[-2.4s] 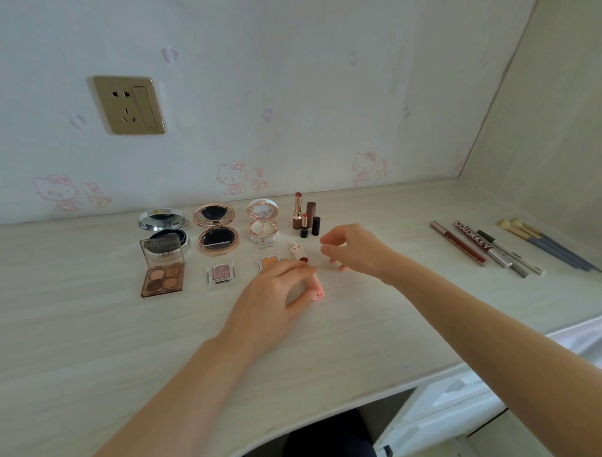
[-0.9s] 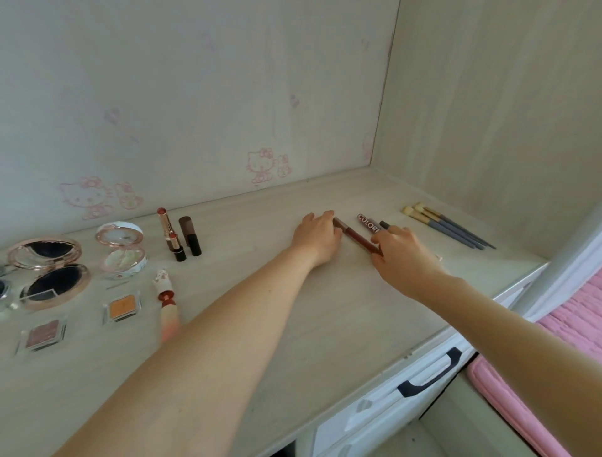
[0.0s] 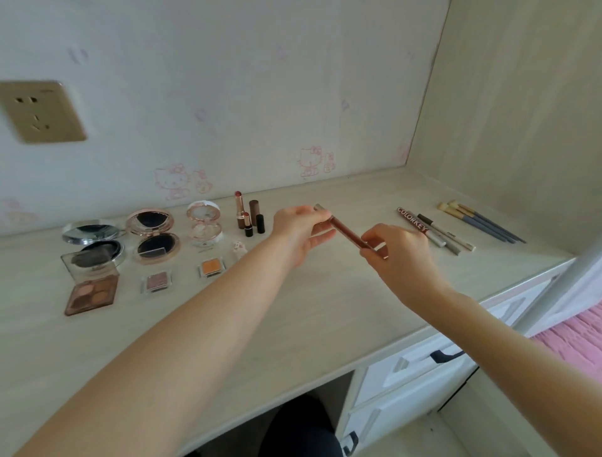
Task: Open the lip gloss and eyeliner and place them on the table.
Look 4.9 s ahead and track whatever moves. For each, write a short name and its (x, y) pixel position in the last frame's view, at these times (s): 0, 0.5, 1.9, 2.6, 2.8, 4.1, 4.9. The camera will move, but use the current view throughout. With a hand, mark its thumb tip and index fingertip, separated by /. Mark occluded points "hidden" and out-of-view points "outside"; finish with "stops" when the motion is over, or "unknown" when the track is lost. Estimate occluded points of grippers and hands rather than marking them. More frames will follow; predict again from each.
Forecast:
brown COLORKEY lip gloss with champagne cap: (346, 232) (231, 265) (105, 305) (124, 325) (123, 326) (121, 320) (124, 320)
left hand: (331, 219)/(321, 212) (228, 238)/(229, 238) (145, 301)/(146, 278) (162, 324)/(157, 310) (163, 325)/(160, 311) (156, 322)/(152, 305) (156, 321)/(151, 305)
right hand: (366, 249)/(363, 241) (272, 295)/(267, 281) (161, 305)/(169, 290) (187, 300)/(184, 320) (188, 298)/(187, 321) (194, 301)/(174, 298) (192, 302)/(176, 300)

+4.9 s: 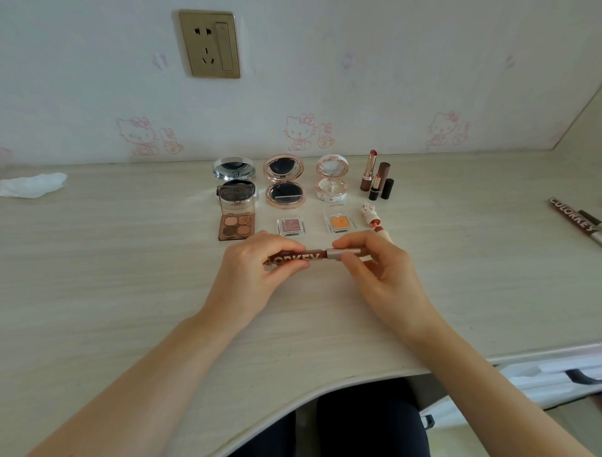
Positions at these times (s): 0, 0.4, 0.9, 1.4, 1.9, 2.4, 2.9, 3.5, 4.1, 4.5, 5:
brown COLORKEY lip gloss with champagne cap: (312, 255) (311, 255) (311, 251) (346, 246) (424, 234) (423, 240) (405, 241) stops
left hand: (308, 263)/(304, 248) (306, 263)/(303, 247) (307, 260)/(302, 244) (330, 258)/(339, 243) (425, 274)/(436, 246) (449, 289)/(438, 236) (442, 283)/(418, 262) (440, 283)/(421, 260) (488, 269)/(472, 260) (548, 232)/(537, 228) (568, 213)/(557, 191)
right hand: (341, 253)/(332, 247) (347, 248)/(335, 244) (346, 254)/(338, 239) (399, 227)/(392, 210) (442, 195)/(431, 184) (415, 189)/(408, 184) (387, 200)/(381, 199) (394, 197)/(386, 199) (513, 251)/(501, 238) outside/(596, 246) outside

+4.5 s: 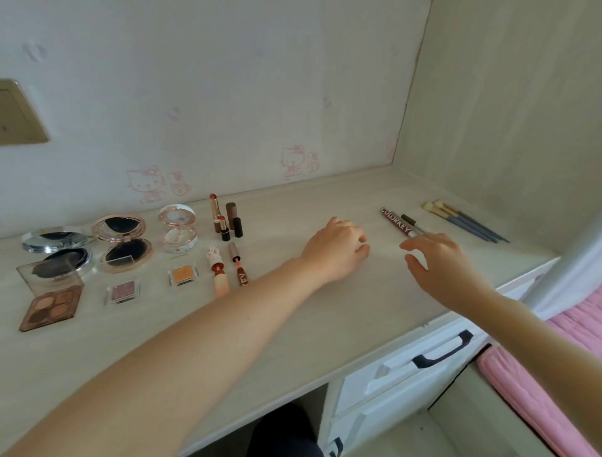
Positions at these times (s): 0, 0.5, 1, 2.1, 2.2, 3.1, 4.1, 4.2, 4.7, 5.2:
red COLORKEY lip gloss with silver cap: (400, 224) (402, 227) (396, 233) (221, 266) (190, 281) (113, 332) (108, 333) (109, 331) (108, 332) (125, 319)
left hand: (365, 243)/(362, 240) (389, 220)/(381, 202) (378, 221)/(381, 214) (201, 275)/(207, 264) (171, 290)/(177, 278) (99, 343)/(113, 328) (99, 344)/(110, 326) (98, 343)/(109, 326) (98, 345)/(107, 325) (106, 341)/(117, 316)
right hand: (409, 255)/(403, 247) (419, 240)/(420, 233) (409, 239)/(411, 233) (267, 242)/(263, 271) (237, 253)/(239, 284) (138, 316)/(136, 320) (136, 320)/(131, 316) (139, 325)/(129, 316) (143, 317)/(137, 318) (164, 297)/(168, 274)

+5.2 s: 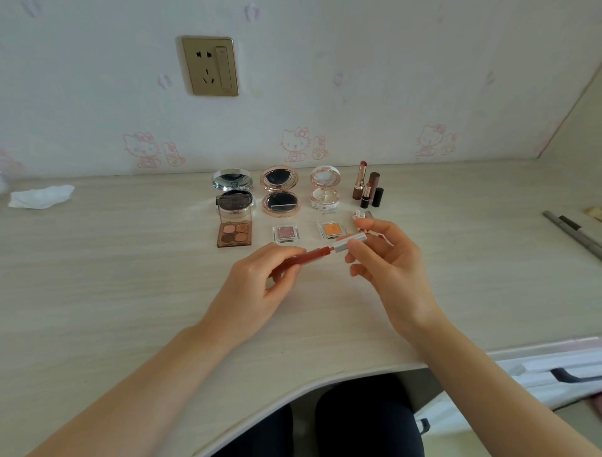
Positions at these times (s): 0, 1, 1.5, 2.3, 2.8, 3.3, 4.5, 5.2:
red COLORKEY lip gloss with silver cap: (315, 254) (428, 248) (408, 248) (393, 245) (392, 246) (395, 242) (398, 247) (398, 247)
left hand: (298, 268)/(306, 251) (440, 304)/(444, 261) (435, 300)/(427, 271) (431, 288)/(423, 281) (432, 288)/(424, 276) (436, 290)/(428, 276) (545, 227)/(544, 216) (531, 213)/(534, 201)
right hand: (351, 242)/(353, 224) (437, 192)/(428, 185) (399, 201)/(393, 200) (379, 208)/(379, 206) (378, 210)/(375, 208) (403, 214)/(399, 200) outside outside

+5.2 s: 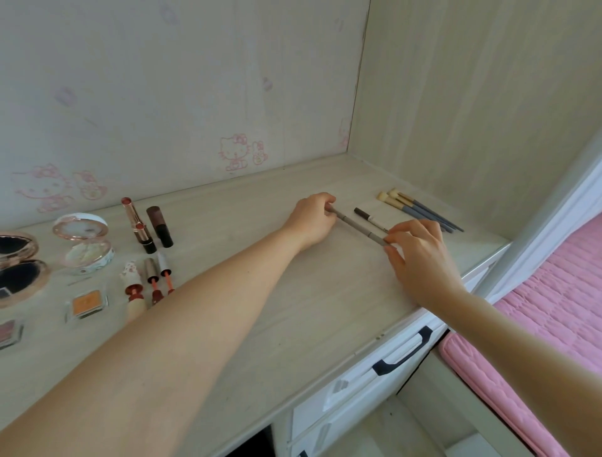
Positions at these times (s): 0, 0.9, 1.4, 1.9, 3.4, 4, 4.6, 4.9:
slim gray makeup pencil: (358, 227) (158, 274) outside outside outside outside outside (68, 371)
small gray pencil cap: hidden hidden hidden hidden (55, 379) (68, 354) (130, 315) (189, 288)
left hand: (328, 212)/(331, 199) (110, 251)/(107, 231) outside outside outside outside (21, 368)/(23, 339) (102, 338)/(100, 291)
right hand: (386, 246)/(389, 240) (216, 303)/(201, 285) (42, 392)/(38, 360) outside (30, 401)/(19, 377) (69, 354)/(50, 356) (122, 331)/(106, 316) (193, 296)/(172, 273)

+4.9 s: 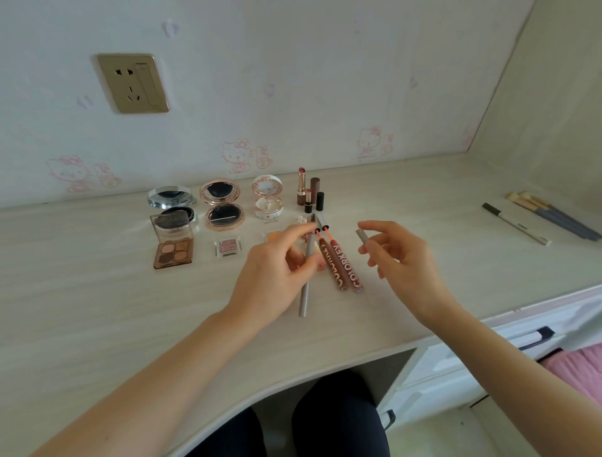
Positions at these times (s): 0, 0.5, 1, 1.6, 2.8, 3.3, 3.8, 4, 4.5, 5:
slim gray makeup pencil: (308, 267) (361, 257) (366, 267) (366, 254) (358, 236) stops
small gray pencil cap: (363, 236) (386, 241) (388, 248) (388, 252) hidden (353, 242) (353, 242) (353, 242) (353, 242) hidden
white eyeliner pencil with dark cap: (515, 224) (515, 224) (515, 224) (515, 224) (515, 224) (515, 224) (515, 224) (519, 226) (507, 221) (469, 219)
left hand: (317, 255)/(319, 223) (367, 236)/(367, 225) (375, 240)/(355, 250) (383, 272)/(370, 246) (373, 240)/(365, 225) (441, 231)/(444, 224) (486, 217)/(482, 201) (490, 212)/(482, 192) (474, 209)/(472, 189) (427, 209)/(431, 200)
right hand: (370, 241)/(360, 222) (386, 241)/(384, 234) (384, 249)/(383, 238) (392, 252)/(382, 245) (392, 240)/(382, 229) (497, 239)/(487, 229) (548, 240)/(544, 226) (545, 239)/(542, 228) (538, 236)/(530, 231) (496, 233)/(489, 225)

